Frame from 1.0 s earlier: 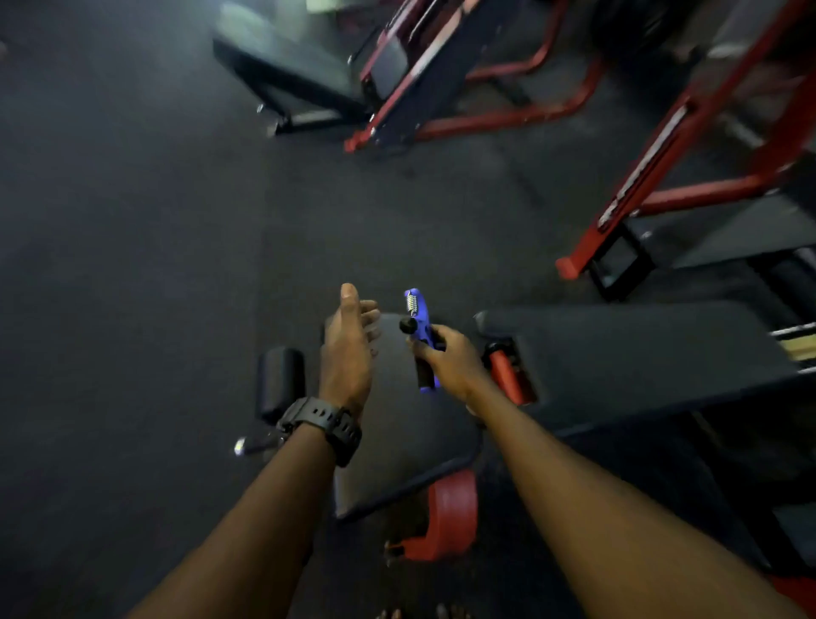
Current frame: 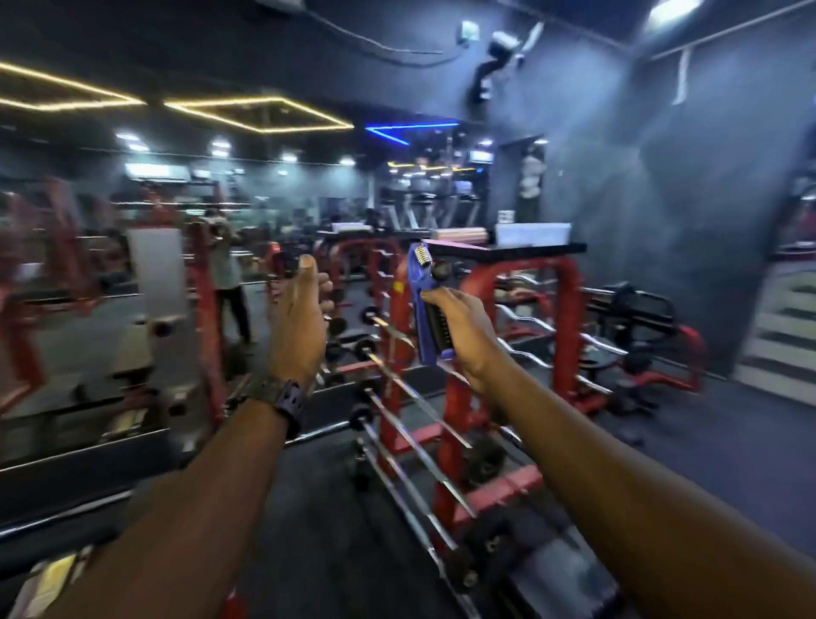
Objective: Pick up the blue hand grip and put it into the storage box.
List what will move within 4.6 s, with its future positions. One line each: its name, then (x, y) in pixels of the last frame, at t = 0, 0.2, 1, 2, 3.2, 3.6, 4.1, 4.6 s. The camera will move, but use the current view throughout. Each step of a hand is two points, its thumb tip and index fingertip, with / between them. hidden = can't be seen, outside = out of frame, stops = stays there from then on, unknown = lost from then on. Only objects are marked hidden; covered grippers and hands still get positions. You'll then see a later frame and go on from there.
blue hand grip: (427, 301) (587, 296) (617, 250) (587, 217) (550, 209) (547, 218) stops
left hand: (311, 258)/(337, 281) (454, 259)/(467, 278) (554, 222)/(556, 232) (567, 195)/(552, 206) (537, 199)/(536, 208) (534, 220)/(532, 220) (539, 218)/(533, 219) (537, 226)/(535, 215)
right hand: (423, 295)/(425, 317) (570, 294)/(567, 307) (607, 248)/(604, 258) (576, 212)/(573, 220) (534, 211)/(534, 219) (535, 221)/(538, 214) (533, 222)/(536, 225) (539, 223)/(537, 222)

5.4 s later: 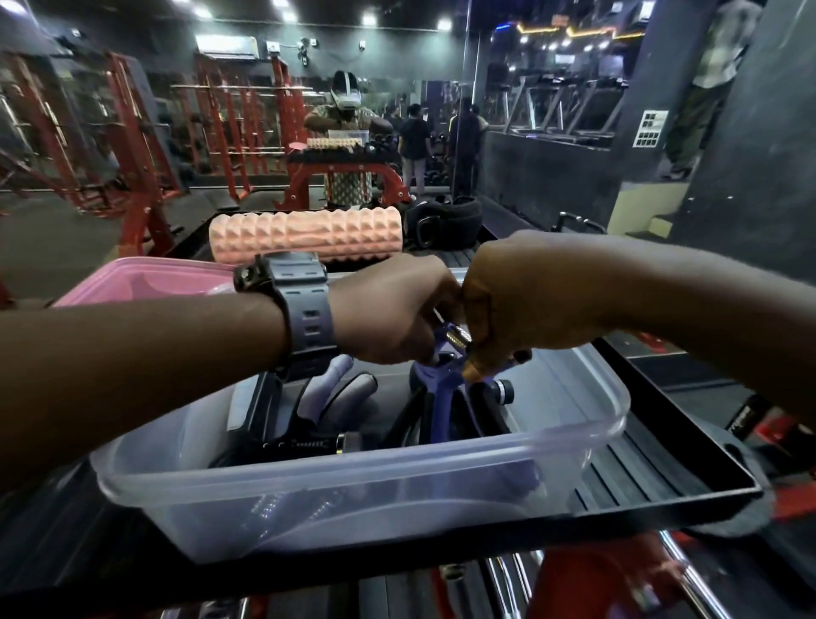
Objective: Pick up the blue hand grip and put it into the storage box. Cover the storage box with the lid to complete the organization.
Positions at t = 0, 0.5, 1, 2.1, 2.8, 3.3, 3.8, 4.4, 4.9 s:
blue hand grip: (451, 383) (443, 393) (443, 397) (424, 341) stops
clear plastic storage box: (363, 434) (363, 434) (363, 434) (377, 336) (372, 359) stops
pink plastic lid: (147, 291) (147, 291) (147, 291) (147, 291) (147, 291) outside outside (297, 187) (372, 285)
left hand: (438, 356)/(457, 331) (425, 343)/(442, 339) (431, 350)/(449, 333) (290, 238)/(306, 239) (188, 237)/(208, 235) (11, 357)/(25, 343) outside/(6, 253) (252, 177)/(233, 195) (272, 261)/(243, 276)
right hand: (455, 376)/(471, 355) (474, 378)/(457, 359) (473, 385)/(459, 359) (467, 234)/(479, 228) (232, 224)/(248, 222) (86, 372)/(99, 334) (58, 264)/(59, 254) (523, 160)/(502, 158) (478, 250)/(480, 261)

